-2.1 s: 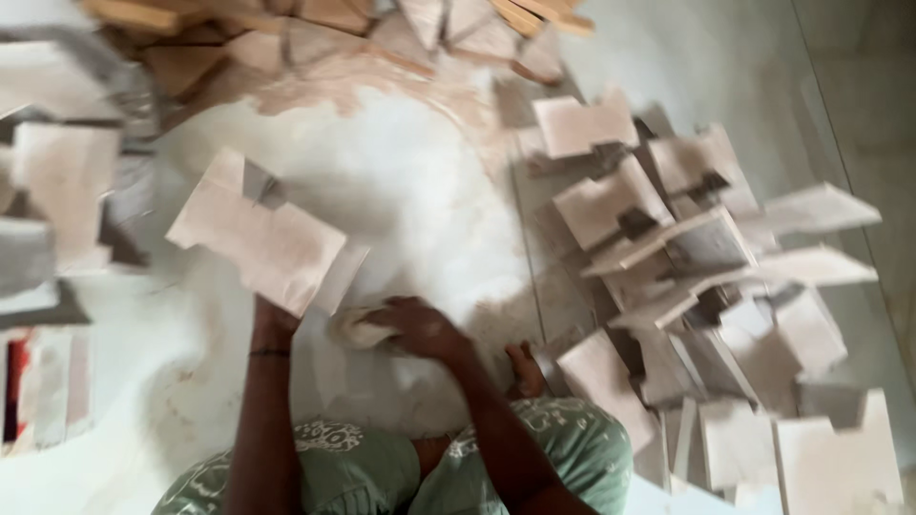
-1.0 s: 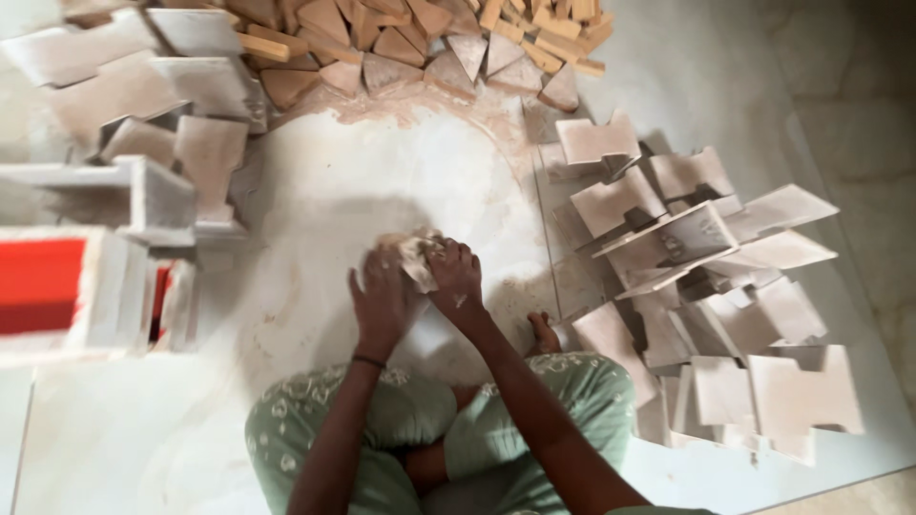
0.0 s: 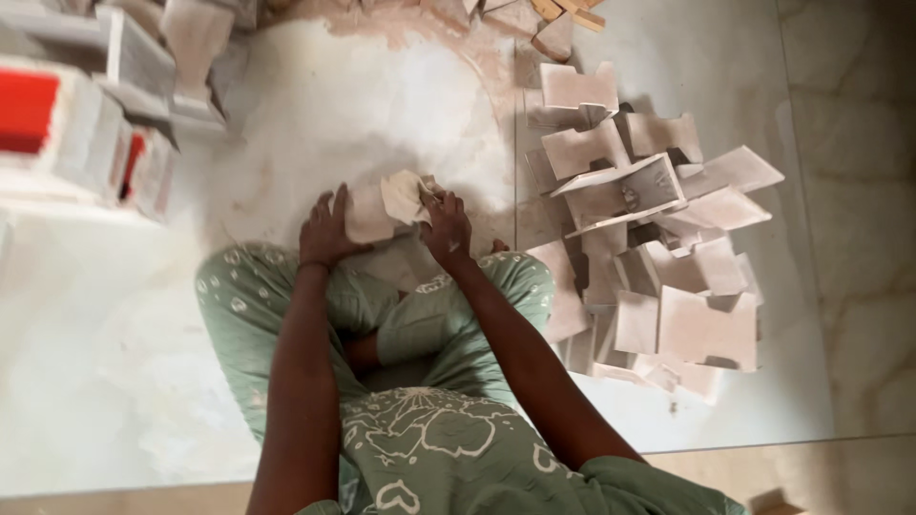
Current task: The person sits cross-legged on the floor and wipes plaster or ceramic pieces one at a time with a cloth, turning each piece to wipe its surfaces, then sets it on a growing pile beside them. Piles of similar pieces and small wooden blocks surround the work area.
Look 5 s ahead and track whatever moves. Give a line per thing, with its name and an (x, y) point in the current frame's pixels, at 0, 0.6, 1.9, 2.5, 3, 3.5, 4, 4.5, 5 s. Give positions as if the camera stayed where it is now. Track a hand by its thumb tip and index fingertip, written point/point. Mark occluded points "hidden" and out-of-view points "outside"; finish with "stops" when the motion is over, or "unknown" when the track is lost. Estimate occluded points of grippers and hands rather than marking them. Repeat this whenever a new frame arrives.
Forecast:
notched pinkish-white stand piece: (372, 215) (357, 196) (400, 178) (394, 180) (385, 181) (406, 165) stops
crumpled beige cloth: (406, 197) (377, 175) (386, 150) (405, 140) (410, 136) (373, 183) (321, 135) (321, 129) (292, 104)
left hand: (390, 244)/(348, 159) (378, 234)/(342, 159) (408, 221)/(369, 161) (412, 223)/(373, 162) (398, 180)/(348, 143) (402, 206)/(386, 170) (383, 207)/(388, 191) (347, 154)/(353, 149) (353, 122)/(357, 112)
right hand: (411, 213)/(412, 171) (379, 206)/(388, 180) (395, 195)/(406, 183) (434, 177)/(442, 170) (448, 187)/(459, 173) (446, 212)/(449, 194) (390, 227)/(408, 150) (418, 204)/(410, 176) (367, 175)/(369, 131)

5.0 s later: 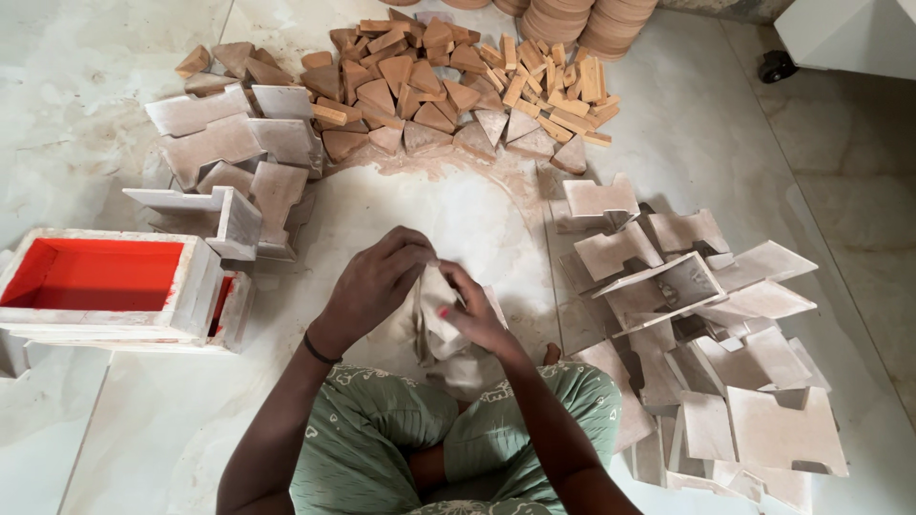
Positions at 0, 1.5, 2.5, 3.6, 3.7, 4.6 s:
notched pinkish-white stand piece: (490, 308) (490, 308) (452, 330) (452, 317) stops
crumpled beige cloth: (447, 329) (438, 380) (431, 385) stops
left hand: (425, 268)/(430, 259) (402, 298)/(403, 293) (426, 314)/(440, 315) (445, 319)/(442, 313) stops
right hand: (430, 309)/(430, 266) (472, 330)/(467, 315) (447, 360)/(442, 341) (432, 328)/(429, 310) (435, 328)/(430, 306) (432, 329)/(438, 314)

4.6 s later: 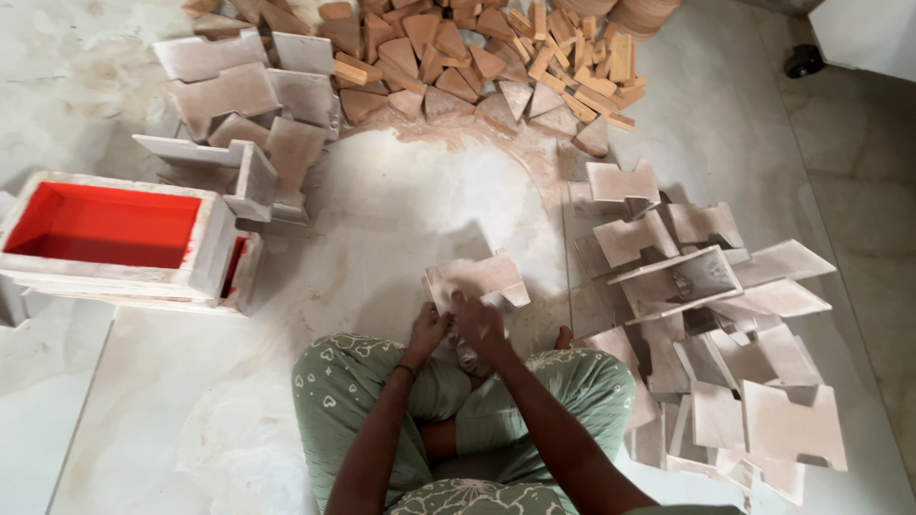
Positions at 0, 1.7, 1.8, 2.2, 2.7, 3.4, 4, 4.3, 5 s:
notched pinkish-white stand piece: (477, 282) (464, 286) (476, 289) (472, 285) (466, 281) (482, 280) (496, 275) (494, 277) (499, 265)
crumpled beige cloth: (472, 353) (564, 247) (510, 274) (479, 291) (467, 283) (511, 266) (493, 289) (495, 280) (469, 282)
left hand: (463, 292)/(456, 290) (471, 296)/(462, 301) (472, 299)/(465, 301) (483, 300)/(469, 296) (480, 300)/(476, 289) (491, 308)/(491, 303) (501, 306)/(495, 295) (503, 299)/(499, 283) (507, 299)/(500, 292)
right hand: (447, 298)/(452, 284) (600, 239)/(590, 224) (554, 252)/(552, 243) (489, 260)/(504, 242) (454, 263)/(468, 246) (475, 258)/(499, 225) (467, 294)/(468, 264) (494, 259)/(506, 236) (473, 280)/(472, 259)

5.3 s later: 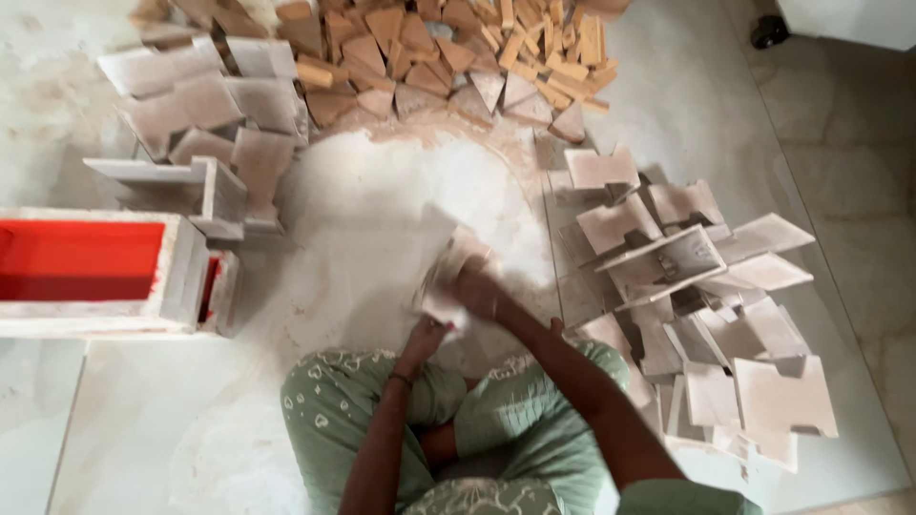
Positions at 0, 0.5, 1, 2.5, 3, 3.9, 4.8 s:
notched pinkish-white stand piece: (455, 275) (435, 279) (446, 282) (424, 277) (420, 277) (416, 288) (434, 269)
crumpled beige cloth: (447, 279) (476, 260) (475, 259) (515, 257) (502, 267) (478, 275) (479, 280)
left hand: (472, 304)/(463, 291) (460, 299)/(456, 291) (472, 298)/(465, 289) (421, 289)/(395, 267) (456, 273)/(433, 252) (485, 313)/(458, 237) (496, 283)/(482, 215)
right hand: (435, 287)/(431, 265) (425, 290)/(421, 271) (443, 276)/(445, 251) (565, 222)/(552, 209) (456, 259)/(453, 244) (480, 274)/(478, 261) (514, 309)/(505, 302)

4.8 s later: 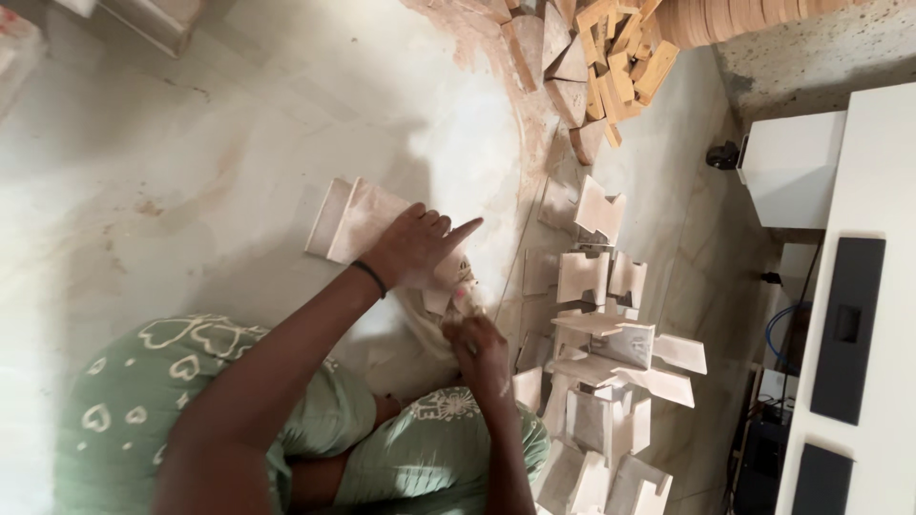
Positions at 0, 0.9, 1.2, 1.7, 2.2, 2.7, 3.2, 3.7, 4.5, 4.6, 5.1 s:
small tan sandpaper scrap: (455, 332) (452, 253) (449, 265) (446, 272) (425, 289) (413, 298) (411, 321) (410, 344) (415, 333) (416, 331) (419, 325)
left hand: (453, 301)/(479, 212) (450, 236)/(431, 234) (446, 226)/(434, 226) (446, 223)/(430, 225) (449, 220)/(433, 223) (437, 219)/(412, 226) (449, 211)/(419, 225) (451, 206)/(421, 221) (443, 215)/(418, 225) (437, 214)/(417, 223) (444, 221)/(417, 234)
right hand: (453, 336)/(448, 324) (447, 243)/(445, 238) (442, 251)/(444, 244) (438, 254)/(441, 252) (418, 276)/(425, 282) (404, 292)/(408, 290) (432, 226)/(432, 220) (400, 331)/(402, 316) (427, 229)/(428, 223) (431, 217)/(433, 210) (416, 320)/(420, 310)

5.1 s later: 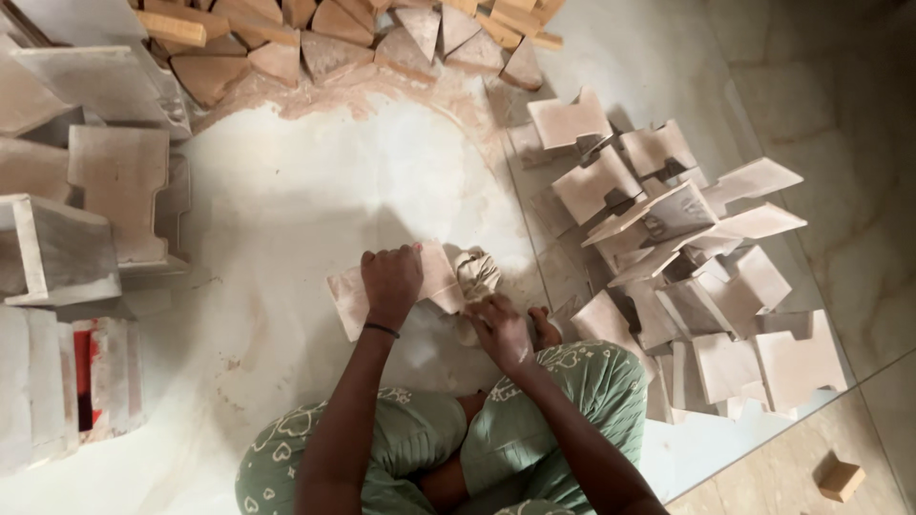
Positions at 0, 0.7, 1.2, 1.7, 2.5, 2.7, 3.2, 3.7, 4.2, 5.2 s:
small tan sandpaper scrap: (474, 318) (446, 249) (456, 255) (482, 308) (454, 258) (461, 268) (476, 302) (482, 323) (469, 303) (447, 248)
right hand: (468, 316)/(467, 306) (435, 245)/(436, 240) (446, 251)/(447, 246) (468, 298)/(470, 291) (444, 251)/(443, 244) (449, 261)/(448, 254) (463, 294)/(466, 286) (468, 313)/(466, 303) (459, 298)/(459, 291) (437, 246)/(436, 239)

